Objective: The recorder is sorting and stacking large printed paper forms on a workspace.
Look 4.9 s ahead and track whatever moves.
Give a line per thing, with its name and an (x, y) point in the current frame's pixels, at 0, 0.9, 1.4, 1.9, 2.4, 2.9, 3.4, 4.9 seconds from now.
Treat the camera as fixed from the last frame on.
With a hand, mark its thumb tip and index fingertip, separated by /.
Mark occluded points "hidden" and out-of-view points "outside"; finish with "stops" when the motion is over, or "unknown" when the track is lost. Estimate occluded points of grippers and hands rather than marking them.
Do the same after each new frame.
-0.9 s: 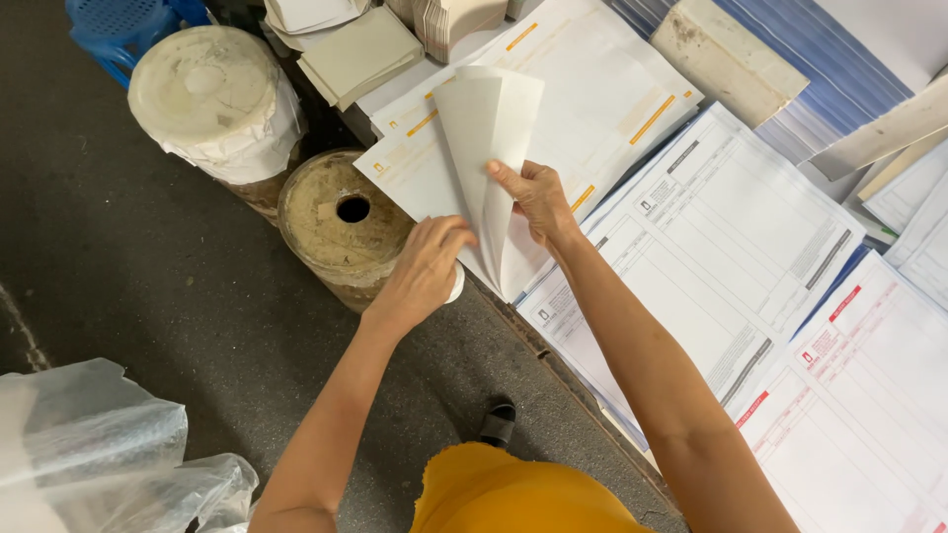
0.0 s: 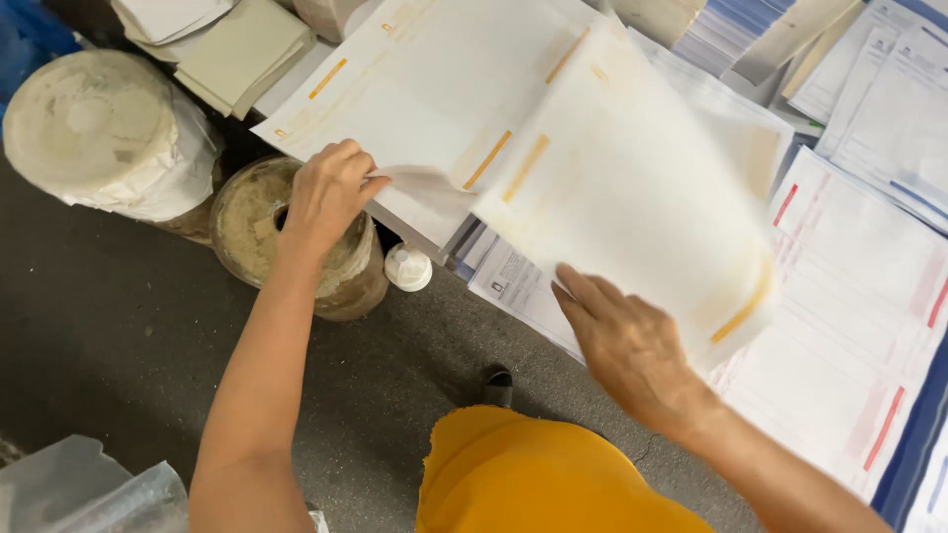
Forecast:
set of paper forms with yellow-striped top sheet: (630, 200) (669, 230) (920, 255) (815, 356) (855, 368) outside outside outside
set of paper forms with yellow-striped top sheet: (430, 92) (454, 79) (422, 16) (579, 178) (624, 209) (825, 370) (798, 370) outside
left hand: (379, 183)/(366, 174) (342, 134)/(334, 142) (394, 131)/(422, 111) (503, 317)/(500, 312) (514, 285)/(509, 280) (788, 503)/(824, 515) (755, 502)/(748, 491) outside
right hand: (588, 310)/(564, 286) (631, 339)/(624, 331) (912, 422)/(862, 392) (682, 464)/(685, 444) (776, 469)/(764, 469) outside outside outside

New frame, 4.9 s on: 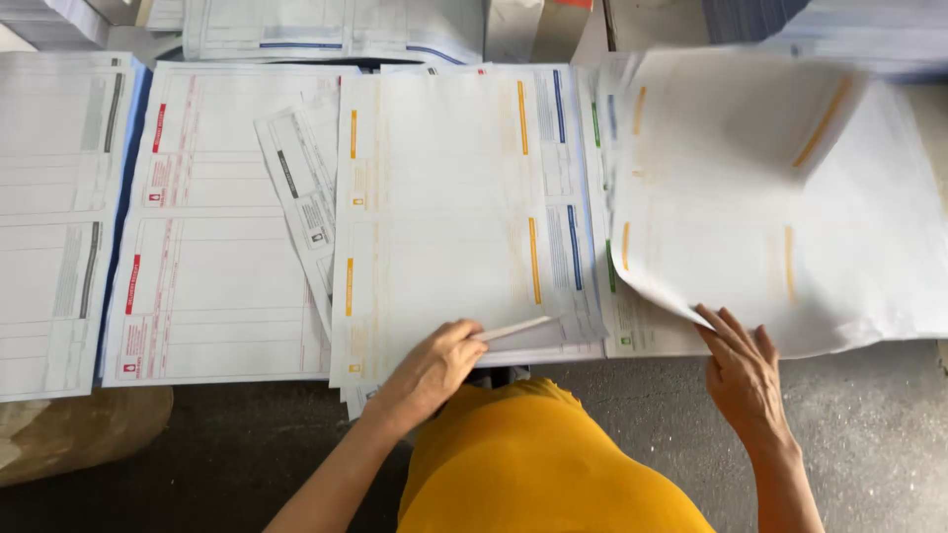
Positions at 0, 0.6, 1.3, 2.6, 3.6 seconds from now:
set of paper forms with yellow-striped top sheet: (733, 195) (721, 223) (875, 125) (879, 20) (844, 138)
set of paper forms with yellow-striped top sheet: (441, 225) (436, 208) (632, 224) (866, 58) (840, 152)
left hand: (482, 353)/(480, 349) (432, 304)/(428, 303) (686, 368)/(684, 351) (617, 112)/(574, 55) (614, 178)/(595, 157)
right hand: (714, 350)/(695, 326) (700, 358)/(713, 353) (854, 266)/(798, 253) outside outside

